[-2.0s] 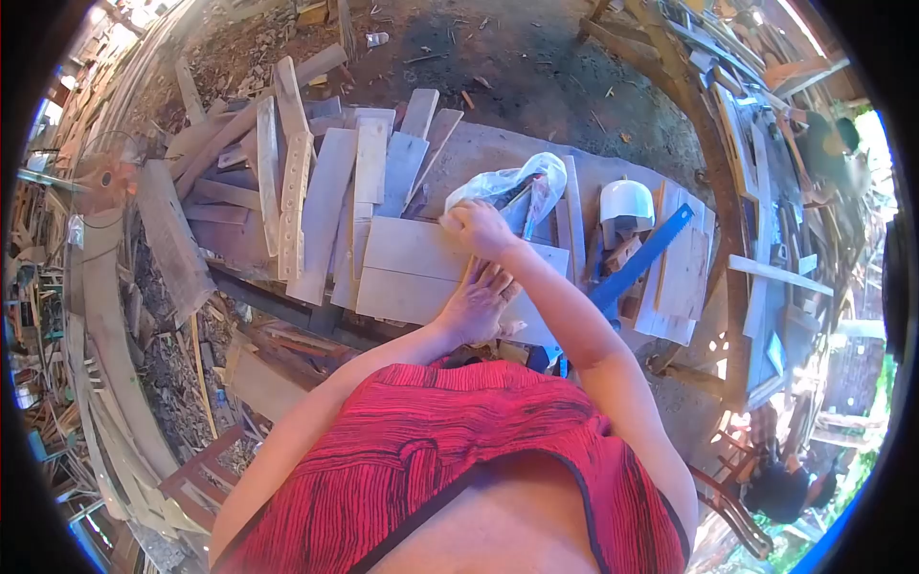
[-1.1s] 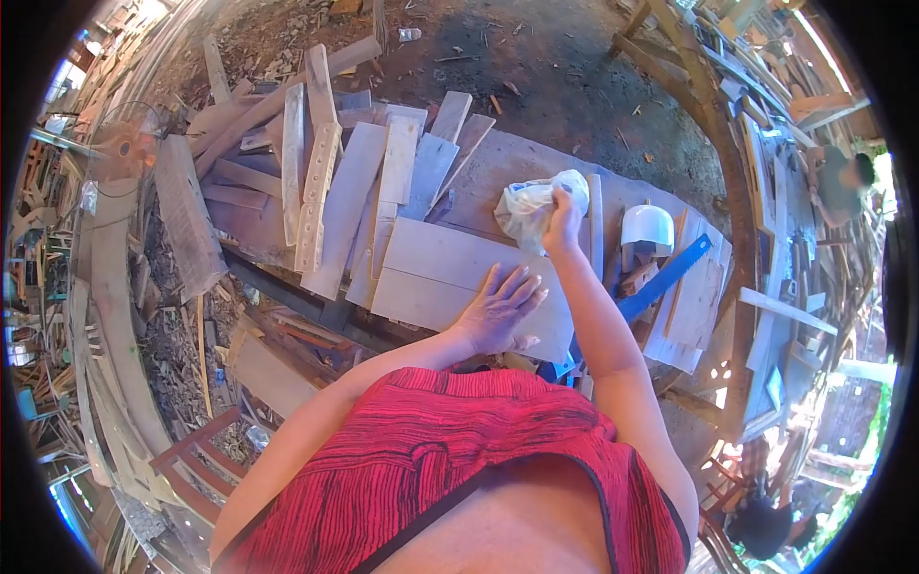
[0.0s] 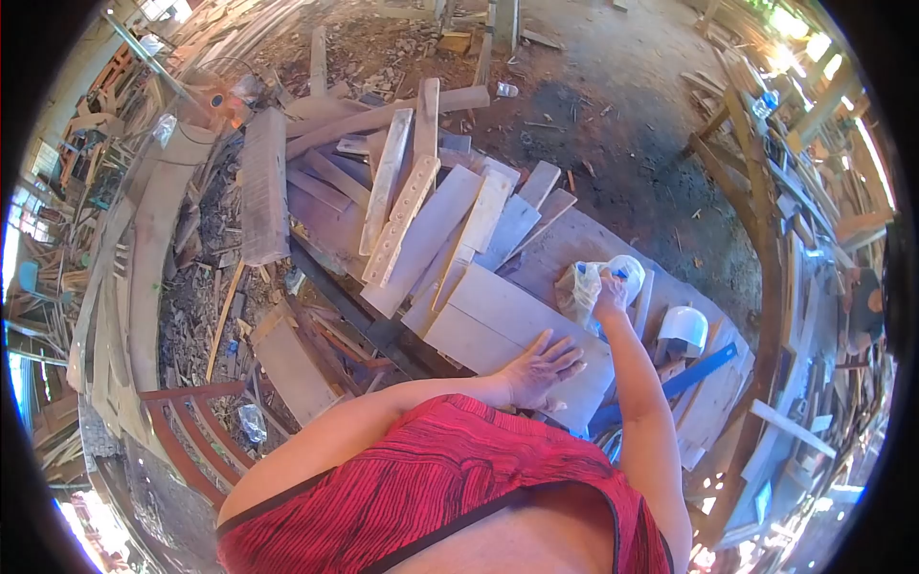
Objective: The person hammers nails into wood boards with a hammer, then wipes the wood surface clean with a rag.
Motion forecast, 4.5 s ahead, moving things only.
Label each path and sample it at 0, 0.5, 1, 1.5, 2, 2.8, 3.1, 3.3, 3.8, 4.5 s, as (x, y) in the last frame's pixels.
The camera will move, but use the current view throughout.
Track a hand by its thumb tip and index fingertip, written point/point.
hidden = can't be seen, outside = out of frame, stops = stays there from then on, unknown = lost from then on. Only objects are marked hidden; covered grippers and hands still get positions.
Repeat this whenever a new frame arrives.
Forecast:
small metal nail: hidden hidden hidden (630, 305) (651, 349) (595, 386) (594, 385) stops
right hand: (594, 294)/(591, 282) (598, 290)/(596, 285) (610, 278)/(609, 278) (630, 306)/(633, 302) (650, 347)/(646, 348) (602, 383)/(601, 385) stops

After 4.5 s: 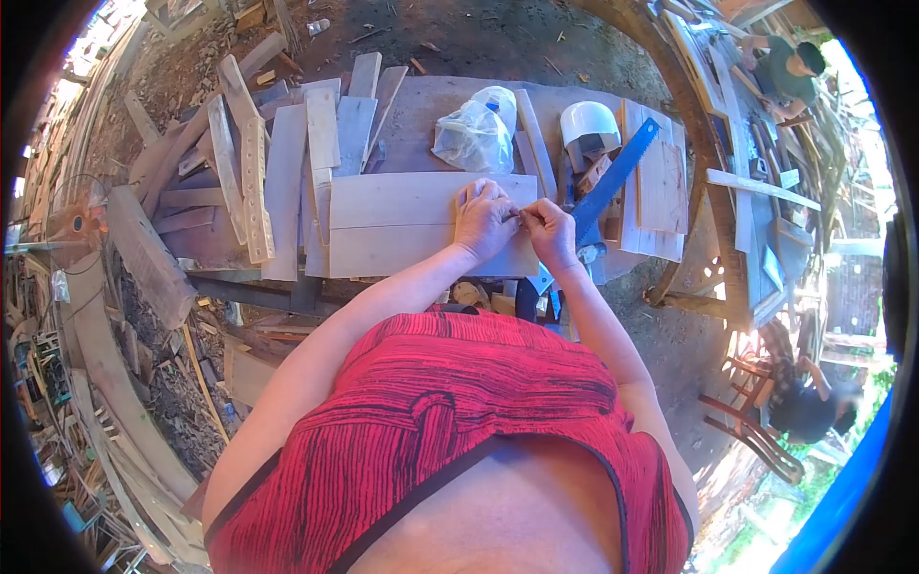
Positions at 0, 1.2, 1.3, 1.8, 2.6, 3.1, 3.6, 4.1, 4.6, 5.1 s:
claw hammer: hidden (604, 265) (604, 265) (587, 270) (560, 220) (558, 217) (560, 221) (549, 229) (564, 220) (556, 216)
right hand: (524, 215)/(527, 214) (527, 220)/(530, 210) (544, 224)/(549, 207) (573, 287)/(589, 287) (552, 241)/(559, 229) (552, 241)/(563, 228) (554, 243)/(563, 230) (549, 249)/(559, 234) (559, 244)/(568, 227) (552, 237)/(557, 232)

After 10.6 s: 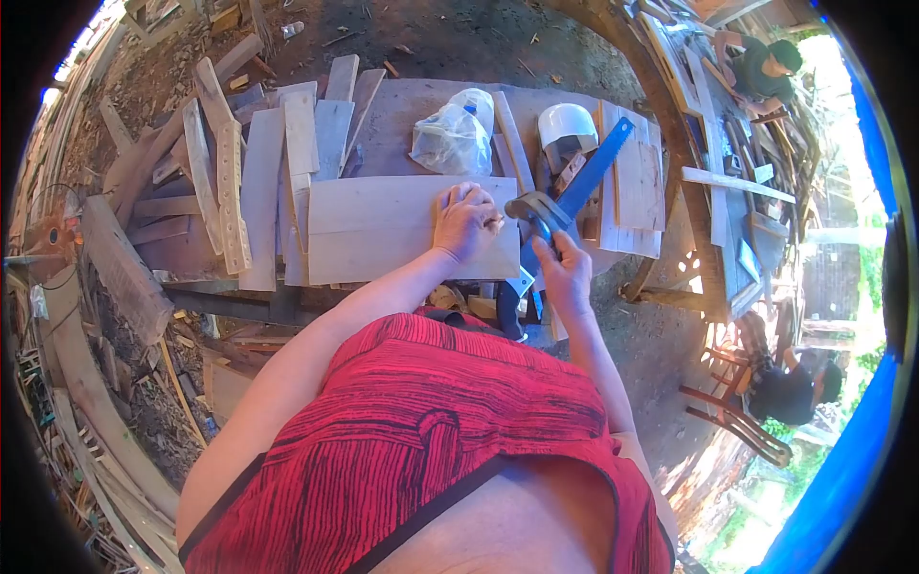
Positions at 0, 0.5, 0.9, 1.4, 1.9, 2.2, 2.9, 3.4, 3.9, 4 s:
claw hammer: (541, 221) (557, 213) (558, 218) (546, 228) (545, 218) (534, 226) (557, 220) (532, 230) (543, 219) (559, 213)
left hand: (497, 223)/(494, 220) (497, 225)/(495, 222) (498, 226)/(493, 222) (496, 240)/(492, 193) (502, 245)/(487, 187) unknown

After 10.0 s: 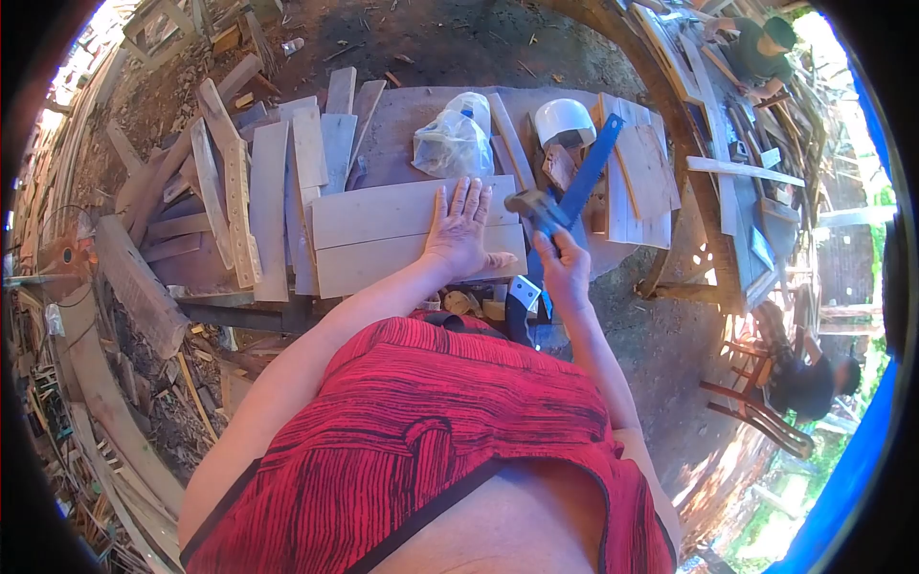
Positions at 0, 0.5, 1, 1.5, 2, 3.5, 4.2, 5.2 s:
claw hammer: (541, 220) (554, 215) (555, 215) (541, 217) (524, 224) (539, 215) (567, 239) (529, 233)
right hand: (536, 237)/(541, 230) (545, 236)/(548, 226) (540, 239)/(548, 218) (537, 238)/(542, 226) (524, 240)/(533, 235) (532, 240)/(539, 230) (562, 249)/(557, 261) (528, 245)/(526, 249)

